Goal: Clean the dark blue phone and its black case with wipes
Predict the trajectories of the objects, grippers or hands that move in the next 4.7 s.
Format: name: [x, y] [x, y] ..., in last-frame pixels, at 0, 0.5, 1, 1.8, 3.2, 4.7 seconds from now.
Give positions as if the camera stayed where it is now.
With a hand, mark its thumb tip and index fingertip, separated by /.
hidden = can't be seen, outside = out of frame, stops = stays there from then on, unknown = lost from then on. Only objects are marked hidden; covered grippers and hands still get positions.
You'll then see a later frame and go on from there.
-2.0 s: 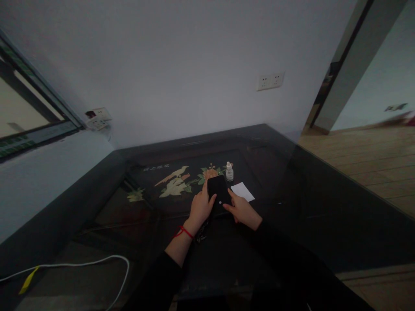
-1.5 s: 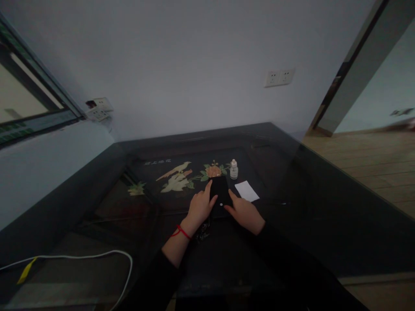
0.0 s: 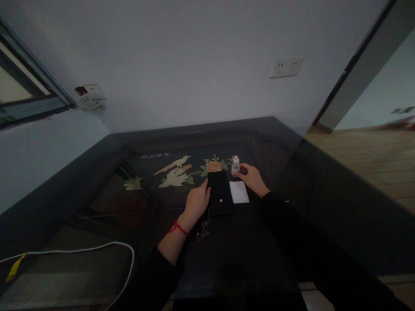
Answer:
left hand: [209, 188]/[207, 179] [205, 186]/[205, 181] [203, 188]/[205, 188] [204, 190]/[206, 189] [210, 184]/[203, 174] [212, 187]/[204, 174]
right hand: [234, 174]/[235, 168] [251, 176]/[253, 183] [248, 190]/[254, 196] [246, 187]/[252, 194] [230, 191]/[227, 186] [232, 196]/[229, 192]

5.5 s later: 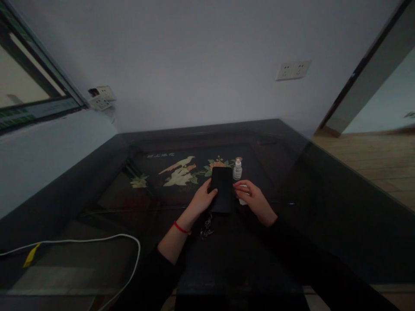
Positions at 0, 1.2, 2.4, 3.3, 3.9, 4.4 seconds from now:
dark blue smartphone: [222, 189] [221, 183] [221, 192] [221, 195] [223, 200] [223, 200]
black phone case: [222, 190] [221, 183] [221, 193] [221, 196] [223, 201] [223, 201]
left hand: [217, 188]/[218, 177] [204, 181]/[205, 180] [198, 178]/[200, 185] [201, 177]/[203, 183] [205, 180]/[204, 189] [205, 180]/[203, 190]
right hand: [235, 191]/[235, 186] [245, 184]/[246, 182] [247, 207]/[237, 197] [243, 211]/[235, 204] [250, 209]/[239, 203] [248, 209]/[238, 206]

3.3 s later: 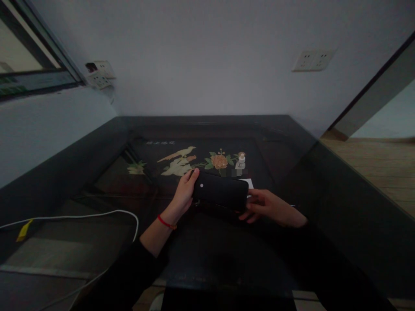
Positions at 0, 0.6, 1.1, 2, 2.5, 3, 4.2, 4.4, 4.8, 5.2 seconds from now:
dark blue smartphone: [220, 190] [222, 195] [222, 195] [221, 196] [218, 199] [228, 185] [231, 206] [231, 206] [232, 203] [229, 198]
black phone case: [220, 191] [222, 196] [221, 196] [220, 197] [217, 199] [228, 185] [225, 205] [224, 205] [220, 194] [213, 191]
left hand: [201, 169]/[202, 175] [205, 173]/[203, 182] [205, 172]/[202, 182] [205, 173]/[203, 182] [202, 172]/[198, 182] [207, 175]/[207, 176] [227, 194]/[233, 192] [225, 193]/[230, 192] [219, 186]/[226, 183] [212, 184]/[233, 187]
right hand: [242, 209]/[234, 201] [249, 206]/[238, 200] [248, 207]/[237, 203] [248, 207]/[235, 201] [248, 211]/[237, 207] [249, 184]/[248, 168] [236, 196]/[241, 175] [235, 197]/[242, 174] [243, 194]/[244, 172] [232, 200]/[233, 175]

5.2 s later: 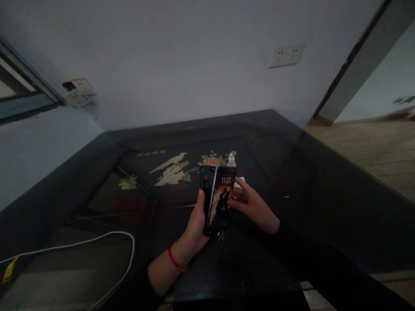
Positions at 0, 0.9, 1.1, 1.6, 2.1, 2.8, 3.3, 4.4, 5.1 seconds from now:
dark blue smartphone: [222, 200] [231, 192] [228, 197] [221, 196] [220, 195] [220, 195] [223, 196] stops
black phone case: [207, 196] [200, 196] [198, 197] [194, 197] [196, 197] [197, 196] [196, 190] stops
left hand: [205, 189]/[226, 189] [195, 187]/[195, 175] [191, 188]/[188, 174] [189, 189]/[188, 178] [191, 189]/[190, 178] [191, 189]/[190, 177] [190, 189]/[189, 177] [230, 168]/[226, 160] [235, 166]/[230, 163]
right hand: [226, 202]/[225, 176] [234, 191]/[236, 171] [230, 194]/[230, 175] [223, 190]/[222, 177] [220, 183]/[220, 179] [216, 182]/[225, 180] [225, 173]/[231, 179] [229, 158]/[229, 158] [232, 156]/[230, 156]

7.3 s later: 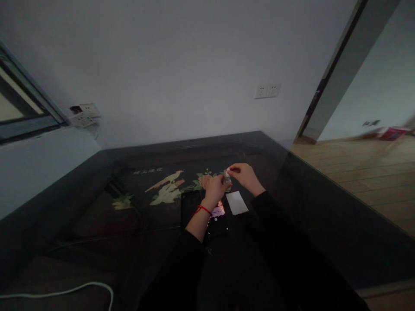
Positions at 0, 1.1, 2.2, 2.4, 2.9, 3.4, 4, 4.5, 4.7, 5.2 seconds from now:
black phone case: [190, 208] [190, 208] [190, 208] [190, 208] [190, 208] [190, 208] [185, 214] [205, 212] [206, 215] [210, 222]
white wipe: [237, 203] [237, 203] [237, 203] [237, 203] [237, 203] [232, 202] [235, 197] [234, 201] [234, 203] [239, 192]
white bottle cap: [228, 171] [240, 189] [227, 173] stops
left hand: [230, 184]/[226, 182] [231, 184]/[227, 181] [231, 184]/[228, 180] [232, 183]/[227, 181] [230, 184]/[226, 179] [212, 186]/[207, 179] [182, 200]/[179, 197] [199, 205]/[199, 197] [201, 209]/[204, 201] [207, 215]/[222, 213]
right hand: [228, 172]/[227, 172] [240, 188]/[241, 189] [227, 174]/[226, 175] [226, 173]/[231, 179] [237, 174]/[238, 172] [235, 206]/[238, 200] [233, 194]/[233, 187] [232, 197]/[232, 190] [233, 201]/[230, 193] [238, 189]/[235, 187]

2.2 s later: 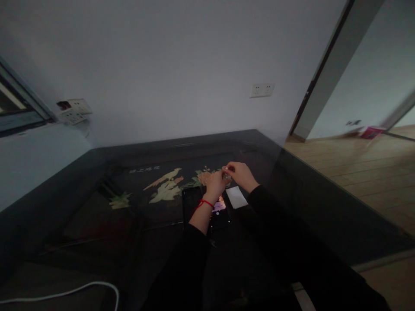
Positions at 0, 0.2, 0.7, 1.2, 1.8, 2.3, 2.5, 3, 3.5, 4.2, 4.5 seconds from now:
black phone case: [191, 204] [191, 204] [191, 204] [191, 204] [187, 209] [208, 206] [209, 208] [214, 215] [221, 226] stops
white wipe: [237, 197] [237, 197] [237, 197] [232, 196] [234, 192] [234, 195] [234, 197] [241, 186] [224, 197] [219, 207] [217, 210]
left hand: [230, 179]/[227, 176] [231, 179]/[226, 177] [229, 180]/[225, 175] [212, 182]/[207, 175] [182, 197]/[179, 194] [200, 200]/[200, 192] [203, 204]/[205, 197] [209, 209]/[223, 207] [210, 209]/[230, 216] [204, 204]/[219, 205] [202, 204]/[218, 205]
right hand: [226, 170]/[225, 171] [225, 170]/[231, 174] [236, 170]/[237, 168] [234, 201]/[237, 195] [233, 189]/[232, 183] [232, 192]/[231, 185] [232, 196]/[230, 188] [238, 184]/[235, 182] [231, 202]/[218, 195] [225, 214]/[211, 209] [222, 217]/[208, 209]

